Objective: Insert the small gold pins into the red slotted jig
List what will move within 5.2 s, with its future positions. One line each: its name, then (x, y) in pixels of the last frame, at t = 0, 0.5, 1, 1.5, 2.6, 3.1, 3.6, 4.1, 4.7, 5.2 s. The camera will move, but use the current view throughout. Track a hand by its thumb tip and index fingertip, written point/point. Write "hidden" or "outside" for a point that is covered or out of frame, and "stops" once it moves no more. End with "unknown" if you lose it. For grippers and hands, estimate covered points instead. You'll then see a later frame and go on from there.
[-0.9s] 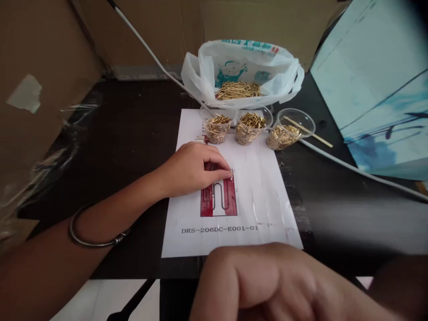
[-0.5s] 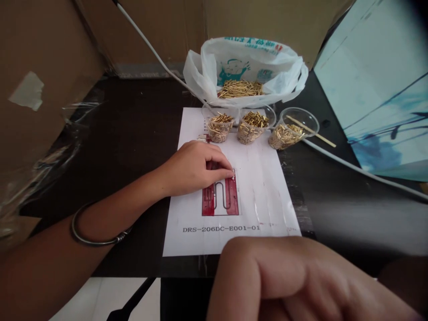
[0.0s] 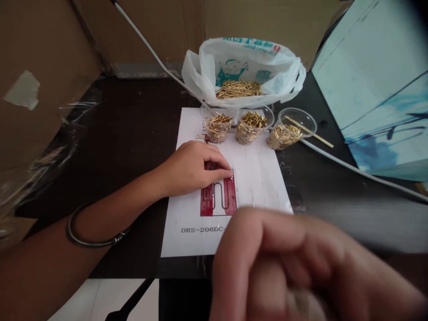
crumpled white tissue: hidden (261, 172) (262, 172) (259, 172) (255, 163) (245, 165) (254, 158) (246, 162) (247, 163) (240, 166)

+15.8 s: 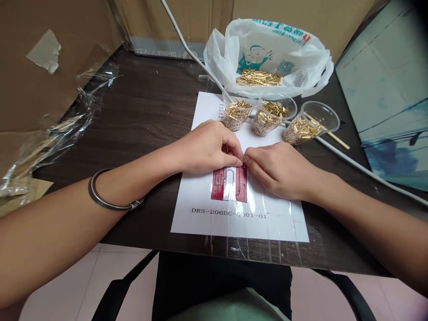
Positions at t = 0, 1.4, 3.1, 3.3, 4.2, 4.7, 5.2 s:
crumpled white tissue: hidden hidden (366, 92) (351, 113) (276, 151) (262, 149) (255, 152)
left hand: (239, 161)/(243, 164) (236, 160)/(239, 163) (242, 161)/(242, 162) (242, 160)/(243, 163) (243, 161)/(245, 161) (247, 157)/(247, 160) (248, 157)/(248, 161)
right hand: (249, 162)/(258, 170) (255, 150)/(276, 165) (319, 110)/(331, 108) (283, 131)/(277, 133) (257, 154)/(252, 157) (253, 157)/(245, 147) (254, 158)/(264, 164)

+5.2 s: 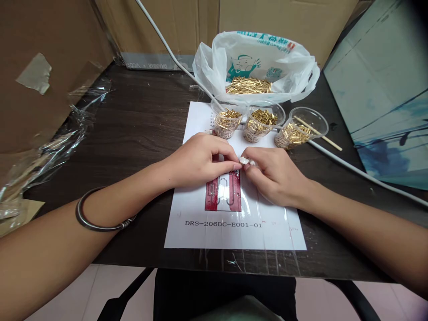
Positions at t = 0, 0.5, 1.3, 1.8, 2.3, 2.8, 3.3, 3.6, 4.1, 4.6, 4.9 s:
crumpled white tissue: (247, 161) (241, 161) hidden hidden hidden hidden (258, 167) (257, 165) (257, 166) hidden hidden

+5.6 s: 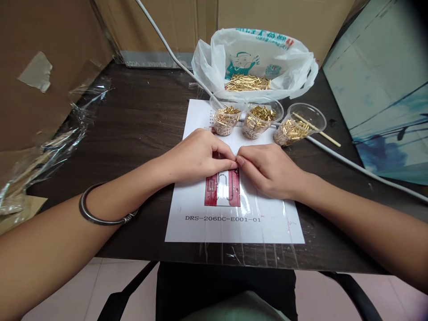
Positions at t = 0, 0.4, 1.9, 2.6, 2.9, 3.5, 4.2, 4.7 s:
crumpled white tissue: hidden (239, 159) hidden hidden hidden hidden (257, 157) (257, 157)
right hand: (240, 163)/(249, 171) (241, 162)/(253, 170) (242, 165)/(251, 171) (241, 167)/(248, 175) (239, 163)/(251, 170) (242, 156)/(251, 167) (245, 164)/(240, 163) (243, 162)/(236, 161)

